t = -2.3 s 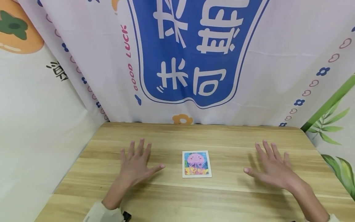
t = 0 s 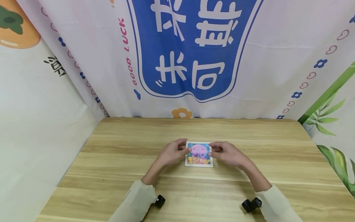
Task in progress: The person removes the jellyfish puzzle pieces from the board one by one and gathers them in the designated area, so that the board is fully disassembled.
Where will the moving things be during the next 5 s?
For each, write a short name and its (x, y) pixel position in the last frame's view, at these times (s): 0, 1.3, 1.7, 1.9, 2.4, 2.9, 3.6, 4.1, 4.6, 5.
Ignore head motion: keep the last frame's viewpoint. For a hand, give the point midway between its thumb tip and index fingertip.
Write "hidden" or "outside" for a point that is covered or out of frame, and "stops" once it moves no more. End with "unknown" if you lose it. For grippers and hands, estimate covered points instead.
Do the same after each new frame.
left hand: (184, 144) (186, 154) (187, 158) stops
right hand: (204, 149) (199, 144) (194, 144) (191, 144) (188, 144) (187, 146) stops

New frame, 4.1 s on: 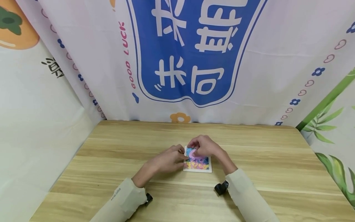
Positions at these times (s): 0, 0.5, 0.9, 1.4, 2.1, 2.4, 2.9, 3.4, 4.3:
blue and pink corner puzzle piece: (190, 151) (190, 151) (190, 151) (190, 150) (195, 150) (200, 150) (209, 151) (215, 151) (219, 149)
right hand: (186, 152) (184, 152) (184, 152) (186, 148) (191, 147) (196, 146) (204, 147) (210, 147) (215, 145)

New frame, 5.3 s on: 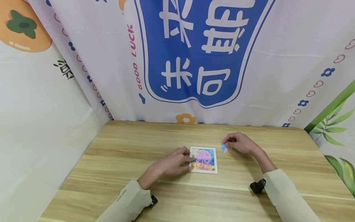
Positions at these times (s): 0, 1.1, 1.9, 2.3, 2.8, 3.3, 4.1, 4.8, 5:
pink jellyfish face puzzle piece: (203, 152) (203, 152) (203, 152) (203, 153) (203, 152) (203, 152) (202, 152) (207, 149) (213, 146)
right hand: (220, 143) (203, 150) (199, 153) (198, 153) (198, 153) (197, 152) (197, 151) (204, 145) (208, 144)

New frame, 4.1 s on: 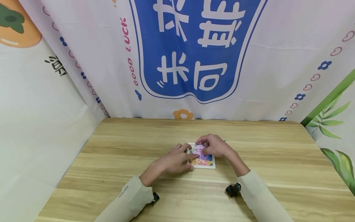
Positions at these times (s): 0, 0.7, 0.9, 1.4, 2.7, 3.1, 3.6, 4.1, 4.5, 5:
pink jellyfish face puzzle piece: (200, 149) (205, 146) (210, 142) (219, 143) (232, 144) (232, 144) (231, 144) (230, 145) (230, 145) hidden
right hand: (194, 148) (202, 142) (206, 140) (214, 140) (228, 141) (227, 141) (228, 142) (226, 140) (220, 139) (214, 142)

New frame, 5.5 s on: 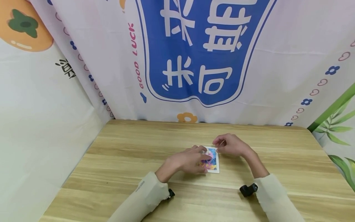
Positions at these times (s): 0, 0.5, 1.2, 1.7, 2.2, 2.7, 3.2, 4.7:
blue corner puzzle piece with pink tab: (212, 151) (212, 151) (213, 152) (213, 152) (213, 151) (213, 151) (213, 150) (225, 150)
right hand: (210, 148) (208, 152) (207, 153) (208, 153) (208, 153) (208, 153) (209, 149) (220, 146)

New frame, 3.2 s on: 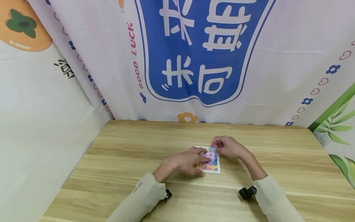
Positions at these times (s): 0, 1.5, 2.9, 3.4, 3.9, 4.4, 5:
blue corner puzzle piece with pink tab: (214, 150) (225, 150) (243, 148) (248, 148) stops
right hand: (209, 149) (220, 146) (237, 144) (241, 144) stops

